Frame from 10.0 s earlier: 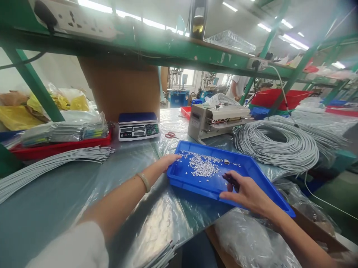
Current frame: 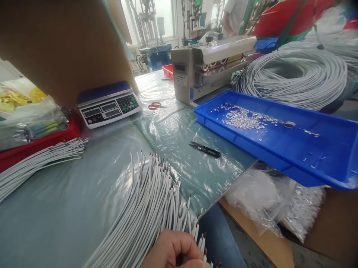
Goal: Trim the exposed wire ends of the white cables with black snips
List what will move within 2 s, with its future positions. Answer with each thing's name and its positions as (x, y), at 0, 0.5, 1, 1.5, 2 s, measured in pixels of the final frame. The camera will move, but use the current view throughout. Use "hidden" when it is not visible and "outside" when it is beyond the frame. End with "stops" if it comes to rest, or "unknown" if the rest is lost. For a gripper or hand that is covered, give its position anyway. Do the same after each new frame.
single white cable: hidden (207, 267) outside outside outside

